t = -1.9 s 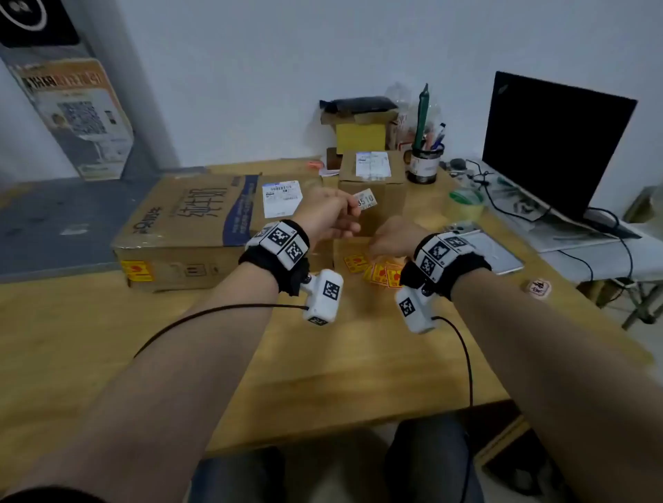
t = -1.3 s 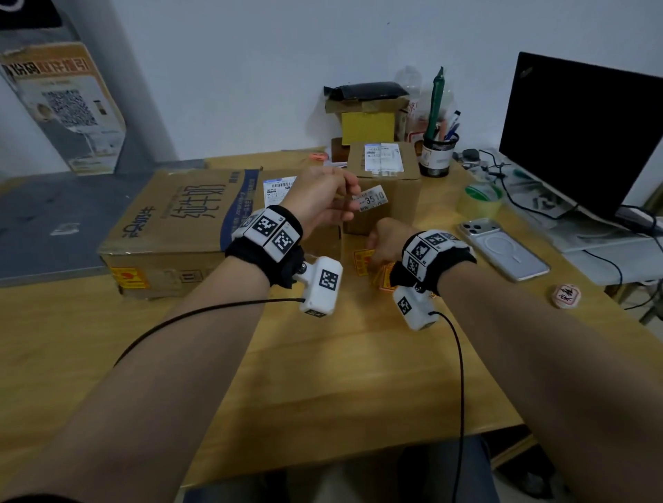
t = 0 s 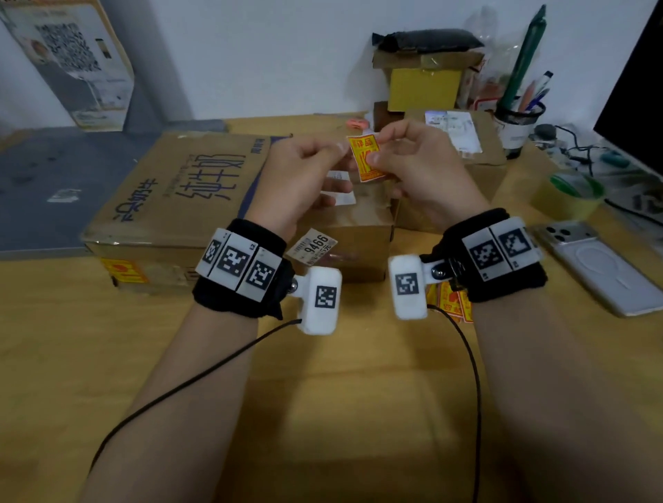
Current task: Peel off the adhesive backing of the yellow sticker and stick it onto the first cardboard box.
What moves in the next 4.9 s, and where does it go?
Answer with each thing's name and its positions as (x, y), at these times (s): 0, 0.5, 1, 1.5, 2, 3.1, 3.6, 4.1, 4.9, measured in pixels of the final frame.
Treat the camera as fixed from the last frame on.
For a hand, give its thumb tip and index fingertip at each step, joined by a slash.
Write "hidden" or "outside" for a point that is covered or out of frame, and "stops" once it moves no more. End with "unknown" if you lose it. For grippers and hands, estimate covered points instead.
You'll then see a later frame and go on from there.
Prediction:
left hand: (341, 143)/(351, 148) (335, 125)/(354, 139) (334, 129)/(350, 143) (332, 124)/(347, 135) (334, 124)/(349, 138) (340, 134)/(350, 144) (337, 129)/(350, 136) (342, 126)/(353, 132) (339, 117)/(357, 135)
right hand: (371, 159)/(380, 146) (373, 153)/(376, 137) (375, 153)/(373, 139) (370, 149)/(372, 134) stops

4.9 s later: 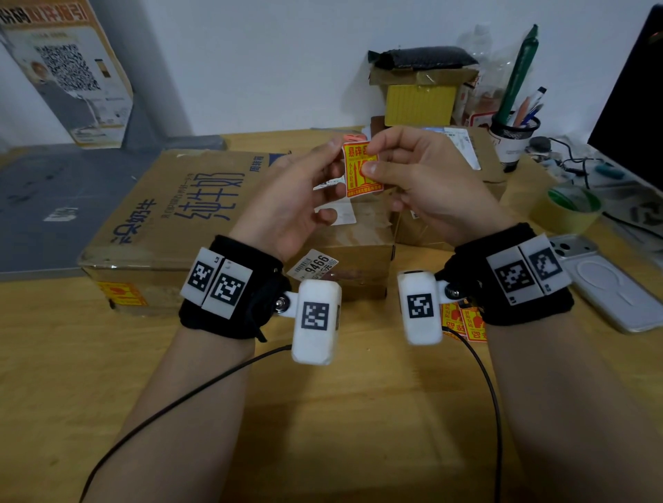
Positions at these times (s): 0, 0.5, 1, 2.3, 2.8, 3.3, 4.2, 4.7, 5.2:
yellow fragile sticker: (362, 169) (361, 167) (362, 168) (353, 166) (356, 165) (375, 137) (396, 135) (378, 145) (328, 180)
white sticker backing paper: hidden hidden hidden hidden (350, 183) (335, 145) hidden hidden hidden
left hand: (339, 139)/(357, 157) (337, 145)/(344, 159) (338, 144)/(345, 160) (342, 162)/(353, 174) (339, 157)/(343, 178) (305, 149)/(314, 164) (323, 140)/(329, 140) (377, 161)/(375, 148) (309, 173)/(315, 169)
right hand: (365, 167)/(369, 154) (367, 166)/(371, 153) (366, 168)/(369, 155) (357, 164)/(353, 161) (363, 150)/(358, 163) (398, 128)/(395, 142) (421, 124)/(414, 135) (386, 125)/(377, 145) (350, 171)/(356, 193)

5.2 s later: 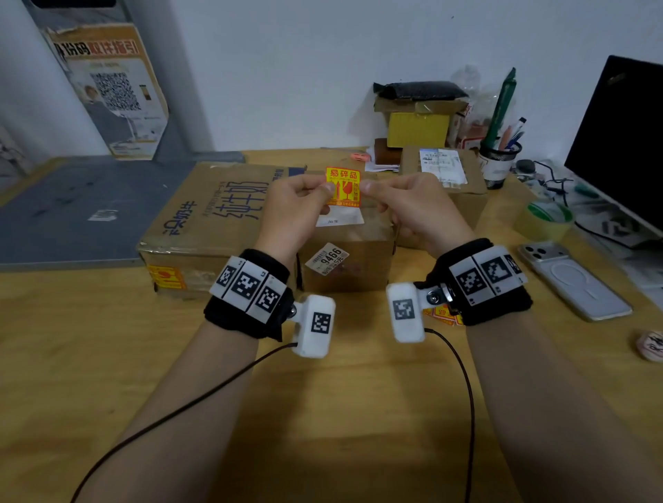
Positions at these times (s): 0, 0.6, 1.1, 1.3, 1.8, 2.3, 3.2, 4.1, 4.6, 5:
yellow fragile sticker: (343, 187) (354, 197) (348, 207) (348, 212) (349, 216) (348, 218) (345, 223) stops
left hand: (328, 181)/(332, 179) (326, 182)/(319, 175) (334, 197)/(335, 208) (336, 202)/(334, 211) (338, 209)/(335, 219) (339, 212)/(336, 222) (334, 216)/(332, 214) stops
right hand: (361, 180)/(365, 198) (366, 194)/(364, 199) (360, 200)/(361, 210) (358, 205)/(362, 216) (355, 207)/(358, 218) (348, 214)/(354, 215) (374, 185)/(353, 203) (355, 204)/(338, 225) (355, 206)/(337, 227) (368, 202)/(345, 224)

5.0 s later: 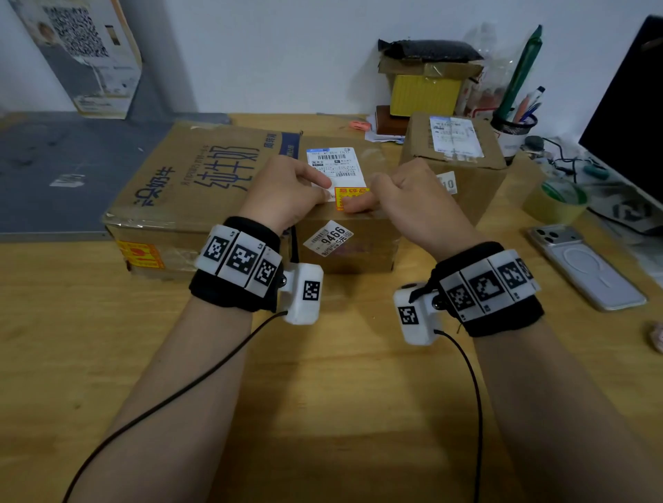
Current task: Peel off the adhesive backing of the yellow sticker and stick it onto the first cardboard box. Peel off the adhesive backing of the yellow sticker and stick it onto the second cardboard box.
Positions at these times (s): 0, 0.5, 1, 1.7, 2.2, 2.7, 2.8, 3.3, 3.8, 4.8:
yellow fragile sticker: (349, 197) (349, 197) (349, 197) (349, 197) (343, 127) stops
small cardboard box labeled 9466: (346, 215) (346, 215) (346, 215) (349, 210) (339, 150) (346, 118) stops
small cardboard box labeled 3510: (458, 167) (458, 167) (458, 167) (458, 167) (458, 167) (443, 162) (452, 165) (421, 208) (350, 209) (352, 205)
left hand: (331, 189)/(333, 181) (331, 169)/(334, 176) (338, 181)/(343, 186) (311, 208)/(317, 180) (327, 105)/(325, 106) (399, 96)/(401, 104) (427, 108)/(414, 120) (433, 157)/(402, 168) (347, 164)/(343, 171) (427, 259)/(447, 252)
right hand: (375, 174)/(348, 199) (377, 168)/(355, 187) (374, 176)/(364, 201) (390, 203)/(396, 215) (357, 132)/(365, 133) (448, 106)/(433, 109) (462, 135)/(459, 137) (432, 185)/(436, 186) (374, 188)/(381, 192) (445, 324)/(484, 304)

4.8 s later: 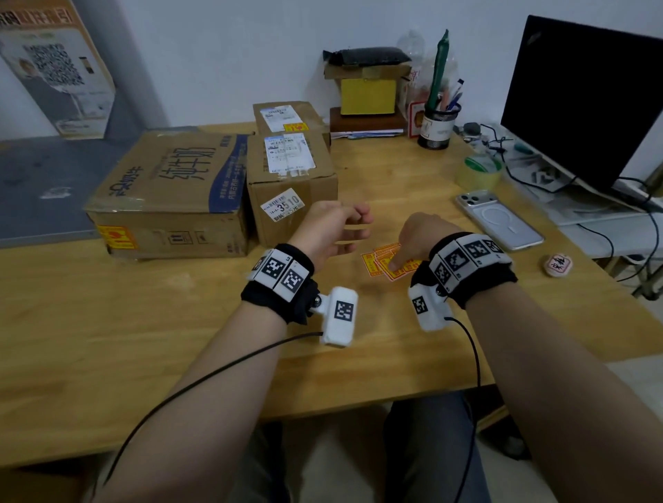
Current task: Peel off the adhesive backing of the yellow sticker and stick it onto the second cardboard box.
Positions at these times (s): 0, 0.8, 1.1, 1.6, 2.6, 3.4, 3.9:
yellow fragile sticker: (396, 261) (396, 181) (348, 134) (298, 133) stops
left hand: (355, 218)/(369, 210) (346, 201)/(365, 188) (297, 144)/(315, 130) (279, 122)/(284, 126) (276, 121)/(285, 127) (281, 117)/(288, 121) (283, 123)/(289, 129)
right hand: (381, 273)/(410, 253) (402, 175)/(398, 179) (356, 136)/(358, 139) (311, 136)/(317, 120) (318, 132)/(310, 127) (316, 129)/(309, 126) (313, 131)/(305, 127)

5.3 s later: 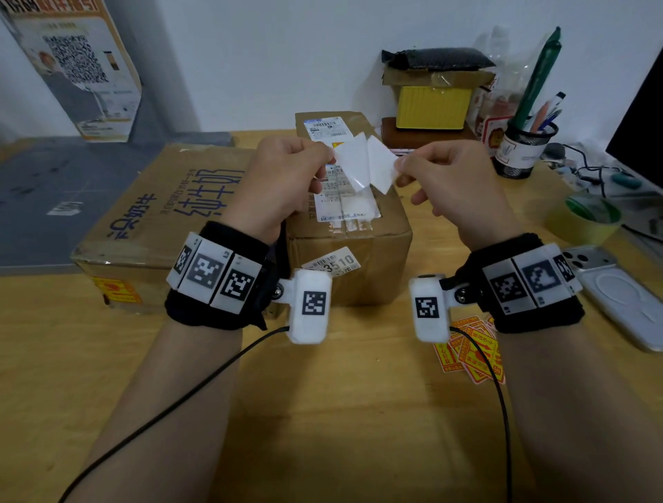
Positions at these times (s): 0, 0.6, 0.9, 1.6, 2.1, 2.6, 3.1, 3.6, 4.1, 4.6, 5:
yellow fragile sticker: (381, 164) (436, 140) (450, 141) (406, 164) (364, 161) (357, 182) (346, 208) (350, 211) stops
white sticker backing paper: (352, 162) (384, 181) (415, 199) (401, 292) stops
left hand: (329, 151)/(333, 169) (373, 159)/(385, 173) (401, 176)/(414, 173) (412, 184)/(405, 158) (349, 146)/(350, 150) (340, 162)/(340, 162) (338, 189)/(333, 199) (342, 197)/(335, 203) (342, 200)/(334, 206) (343, 204)/(335, 208) (344, 212)/(335, 209)
right hand: (404, 157)/(397, 173) (470, 126)/(458, 141) (485, 124)/(472, 142) (407, 137)/(421, 119) (377, 160)/(381, 167) (379, 164)/(375, 183) (358, 190)/(362, 210) (358, 195)/(365, 212) (352, 205)/(365, 214) (348, 213)/(373, 218) (349, 200)/(383, 205)

